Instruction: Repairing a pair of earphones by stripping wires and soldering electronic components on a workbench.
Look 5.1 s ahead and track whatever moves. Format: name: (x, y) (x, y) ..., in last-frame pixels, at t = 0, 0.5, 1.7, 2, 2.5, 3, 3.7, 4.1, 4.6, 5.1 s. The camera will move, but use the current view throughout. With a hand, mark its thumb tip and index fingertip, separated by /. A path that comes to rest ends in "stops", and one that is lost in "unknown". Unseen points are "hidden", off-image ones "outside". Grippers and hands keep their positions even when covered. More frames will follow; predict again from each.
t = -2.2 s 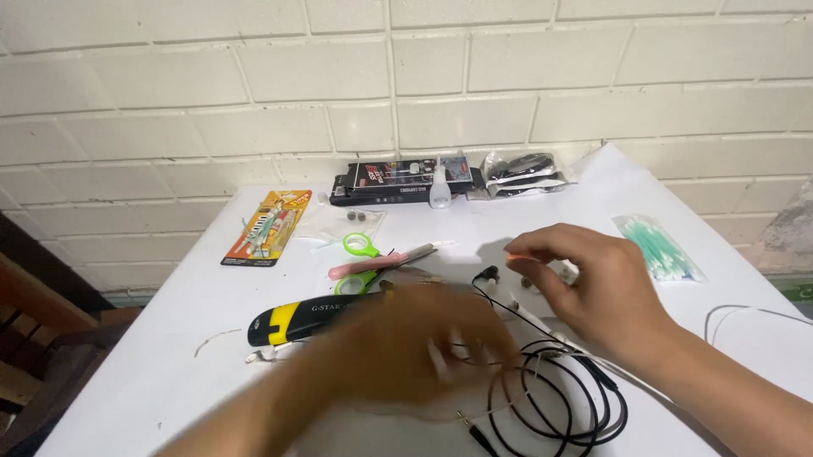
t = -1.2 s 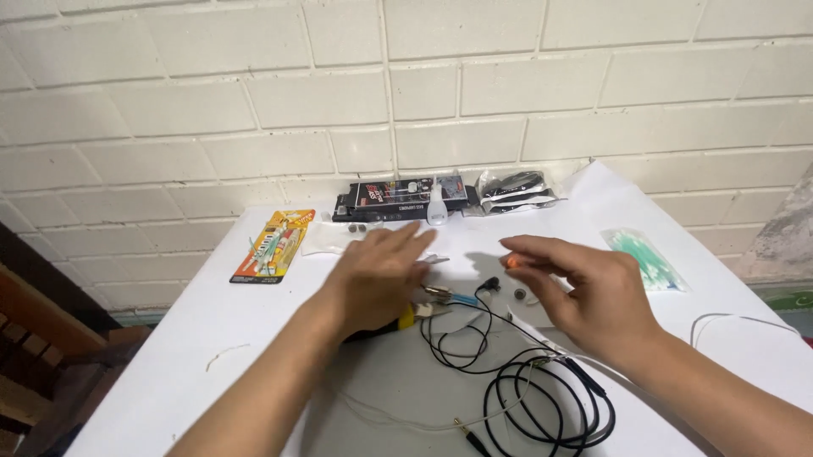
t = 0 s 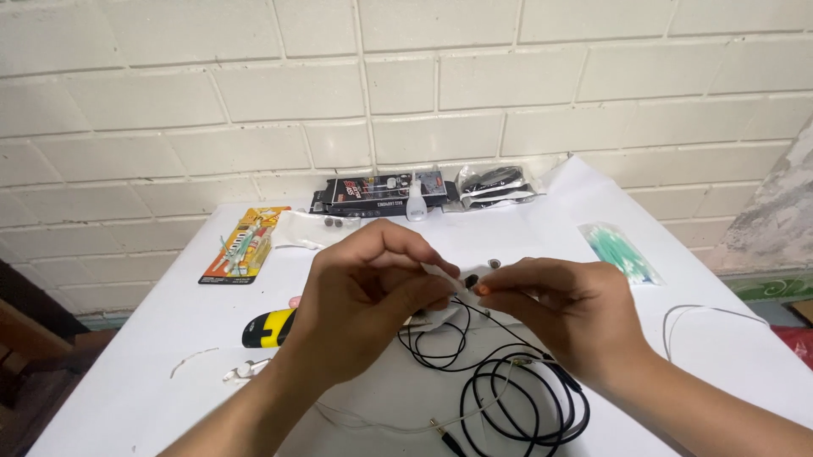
pink craft knife: (296, 302) (296, 302) (296, 302) (296, 302) (296, 302) (296, 302) (363, 256) (403, 255) (409, 266) (407, 268)
small orange cap: (481, 289) (550, 232) hidden hidden hidden (456, 342) stops
small white plastic earphone casing: (446, 281) (460, 303) (491, 338) (475, 306) (455, 290) (473, 256) (432, 265) (433, 263) (435, 272) (429, 274)
left hand: (443, 284)/(432, 267) (465, 316)/(466, 286) (482, 341)/(486, 339) (463, 309)/(459, 317) (466, 311)/(472, 312) (411, 414)/(432, 428) (364, 264)/(362, 257) (389, 257)/(397, 260) (383, 267)/(393, 268) (372, 269)/(387, 273)
right hand: (488, 301)/(487, 285) (559, 230)/(536, 242) (505, 268)/(499, 243) (484, 323)/(467, 285) (493, 290)/(482, 286) (502, 252)/(501, 260) (445, 263)/(439, 261) (446, 263)/(446, 272) (448, 283)/(447, 280) (446, 287)/(438, 278)

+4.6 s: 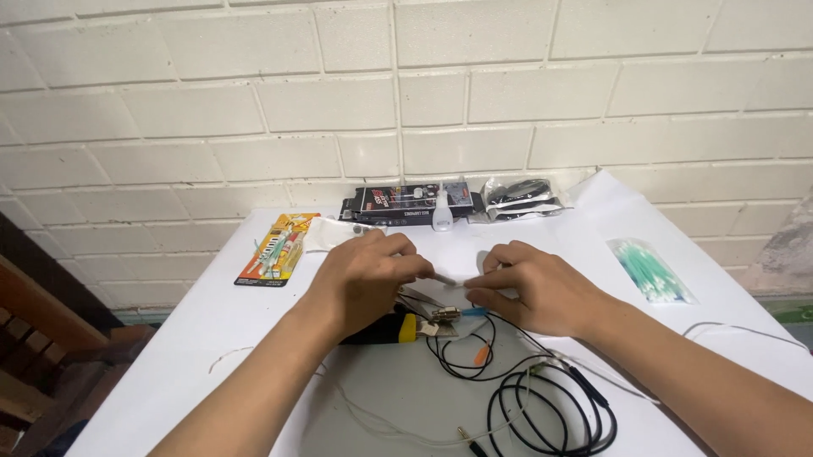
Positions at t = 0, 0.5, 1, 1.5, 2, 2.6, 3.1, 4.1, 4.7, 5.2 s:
pink craft knife: (436, 277) (433, 279) (433, 277) (431, 278) (421, 270) (418, 278) (396, 297) stops
left hand: (409, 277)/(418, 279) (398, 279)/(413, 283) (406, 277)/(424, 279) (396, 274)/(419, 276) (386, 273)/(412, 268) (409, 277)/(418, 278) outside outside outside (434, 278)/(436, 280)
right hand: (474, 295)/(472, 292) (471, 299)/(463, 290) (471, 300)/(461, 294) (471, 300)/(457, 291) (467, 305)/(453, 292) (469, 305)/(455, 292) (471, 304)/(460, 297) unknown

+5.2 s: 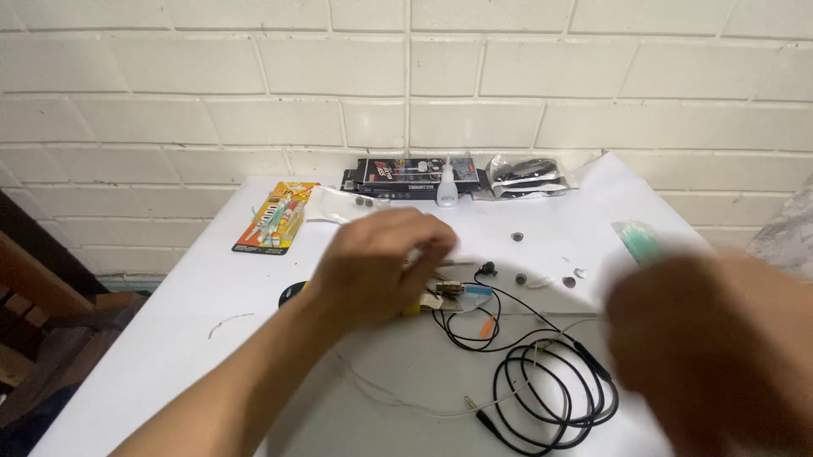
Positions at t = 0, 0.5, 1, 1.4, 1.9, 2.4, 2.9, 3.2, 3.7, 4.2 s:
pink craft knife: (406, 267) (411, 265) (410, 223) (415, 226) (424, 227) (424, 229) (427, 229) (421, 228) (419, 216) (427, 225)
left hand: (449, 248)/(448, 252) (415, 277)/(412, 263) (412, 227)/(421, 213) (422, 232)/(420, 220) (441, 228)/(431, 220) (431, 235)/(434, 232) (432, 235)/(433, 228) (425, 232)/(426, 223) (427, 225)/(423, 210) (433, 231)/(433, 219)
right hand: (469, 125)/(501, 79) (520, 241)/(522, 191) (505, 264)/(475, 246) (484, 297)/(477, 281) (481, 291)/(477, 279) (480, 293)/(475, 282) (483, 291)/(472, 281) (482, 294)/(473, 290) stops

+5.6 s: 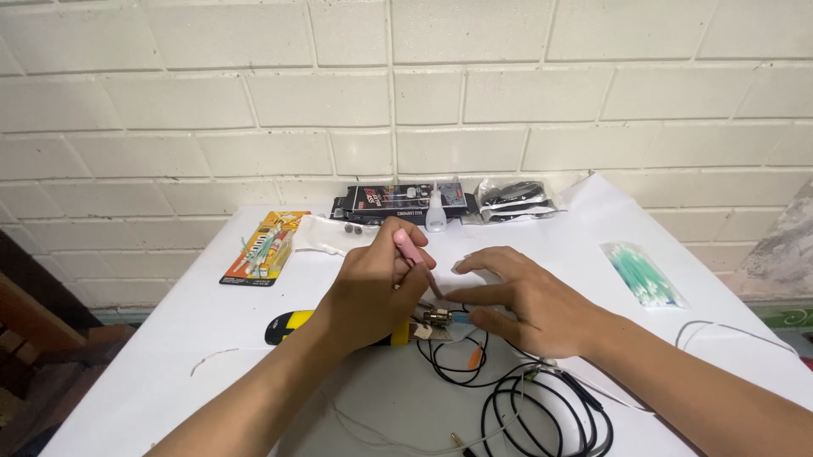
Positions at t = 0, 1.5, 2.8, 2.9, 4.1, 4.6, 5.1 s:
pink craft knife: (415, 259) (415, 258) (406, 252) (406, 250) (427, 243) (419, 246) (418, 246)
left hand: (419, 263)/(421, 247) (422, 266)/(424, 253) (409, 254)/(411, 242) (416, 256)/(417, 244) (433, 252)/(424, 249) (423, 246)/(415, 248) (430, 250)/(418, 251)
right hand: (473, 313)/(452, 299) (477, 298)/(467, 281) (474, 299)/(459, 292) (475, 298)/(459, 293) unknown

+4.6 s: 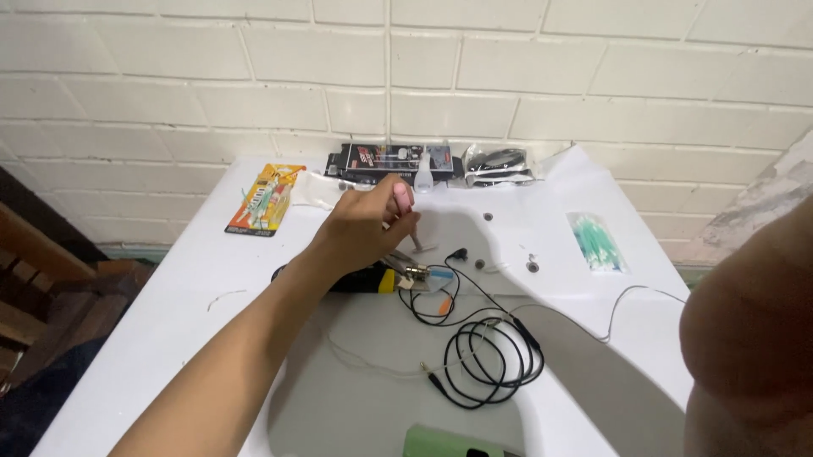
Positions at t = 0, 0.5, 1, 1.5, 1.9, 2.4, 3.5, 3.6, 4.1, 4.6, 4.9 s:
pink craft knife: (406, 211) (406, 210) (407, 216) (400, 212) (395, 210) (405, 218) (425, 227) (428, 223) (454, 215) (455, 219) (441, 214)
small white plastic earphone casing: (426, 249) (426, 249) (426, 249) (421, 252) (420, 252) (421, 255) (455, 249) (458, 245) (474, 246) (471, 247) (463, 245)
left hand: (410, 210)/(403, 213) (416, 214)/(405, 214) (417, 215)/(405, 218) (410, 215)/(406, 215) (404, 222)/(400, 214) (415, 217)/(404, 215) (432, 233)/(430, 233) (438, 228)/(436, 226) (460, 223)/(459, 203) (462, 227)/(459, 212) (444, 221)/(443, 207)
right hand: (782, 223)/(782, 192) (709, 252)/(730, 202) (449, 268)/(443, 242) (441, 274)/(437, 255) (443, 273)/(437, 256) (442, 274)/(436, 257) (480, 263)/(470, 248) (480, 262)/(473, 245) (487, 265)/(483, 246) (486, 268)/(479, 248) (479, 267)/(473, 247)

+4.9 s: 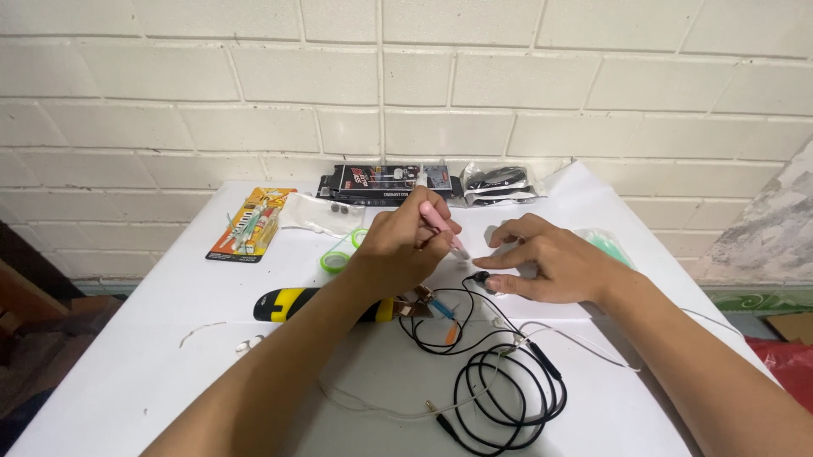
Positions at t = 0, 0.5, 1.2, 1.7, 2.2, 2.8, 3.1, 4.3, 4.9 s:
pink craft knife: (442, 228) (421, 224) (433, 229) (430, 228) (431, 232) (431, 232) (418, 233) (425, 228) (437, 241)
small white plastic earphone casing: (466, 261) (453, 260) (450, 264) (448, 263) (445, 258) (451, 259) stops
left hand: (445, 236)/(443, 220) (429, 239)/(429, 221) (437, 235)/(435, 225) (434, 230)/(431, 221) (435, 240)/(434, 232) (435, 236)/(434, 230) (426, 235)/(423, 228) (441, 229)/(425, 238) (441, 241)/(440, 236)
right hand: (484, 286)/(476, 265) (475, 284)/(468, 263) (460, 301)/(455, 276) (463, 295)/(457, 272) (459, 291)/(452, 270) (469, 289)/(460, 262) (467, 290)/(458, 271) (469, 291)/(480, 271) (469, 293)/(473, 272)

